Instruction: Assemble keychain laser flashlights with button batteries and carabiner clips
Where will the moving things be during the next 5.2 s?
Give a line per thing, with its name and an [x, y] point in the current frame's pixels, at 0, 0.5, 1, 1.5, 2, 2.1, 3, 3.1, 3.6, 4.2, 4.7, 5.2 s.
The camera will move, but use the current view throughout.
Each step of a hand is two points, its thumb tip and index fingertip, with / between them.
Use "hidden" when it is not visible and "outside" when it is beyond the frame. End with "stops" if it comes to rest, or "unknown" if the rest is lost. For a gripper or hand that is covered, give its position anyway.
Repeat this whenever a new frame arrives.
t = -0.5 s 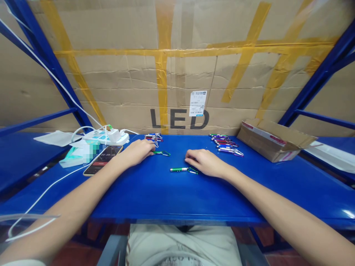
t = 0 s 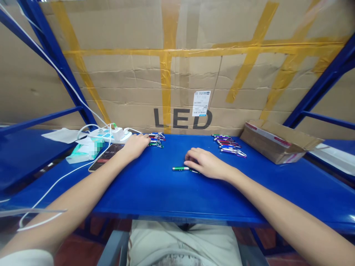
green keychain flashlight: [182, 169] [181, 169] [188, 152] [188, 154] [189, 152] [189, 152] [189, 152] [189, 152] [186, 153] [179, 161] [156, 153] [154, 147]
left hand: [148, 143]/[148, 146] [169, 141]/[167, 144] [164, 130]/[169, 139] [159, 127]/[169, 138] [152, 124]/[169, 136] [152, 124]/[169, 136] [150, 123]/[168, 135] [150, 123]/[168, 135] [175, 146]/[173, 146] [177, 161]/[179, 163] [152, 153]/[150, 154] [147, 146]/[146, 147]
right hand: [184, 163]/[187, 164] [181, 170]/[181, 170] [189, 153]/[187, 154] [187, 155]/[186, 158] [188, 154]/[186, 156] [188, 154]/[186, 156] [188, 153]/[186, 155] [188, 153]/[186, 155] [186, 155]/[182, 155] [182, 164]/[183, 165] [187, 159]/[187, 161] [205, 141]/[203, 142]

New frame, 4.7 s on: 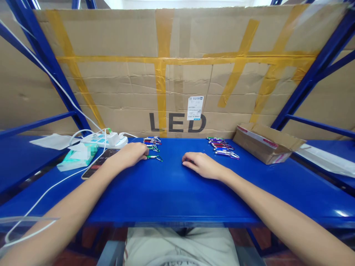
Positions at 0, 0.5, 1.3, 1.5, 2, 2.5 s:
green keychain flashlight: [152, 157] [150, 151] [150, 150] [156, 152] stops
blue keychain flashlight: [224, 153] hidden hidden hidden [218, 154] [210, 155]
left hand: [148, 158]/[146, 158] [143, 151]/[142, 152] [146, 149]/[145, 148] [158, 148]/[155, 151] [160, 155]/[153, 158] [153, 152]/[154, 154]
right hand: [184, 163]/[183, 164] [200, 144]/[199, 145] [219, 151]/[220, 151] [220, 154]/[220, 153] [219, 155]/[218, 154] [210, 156]/[211, 157]

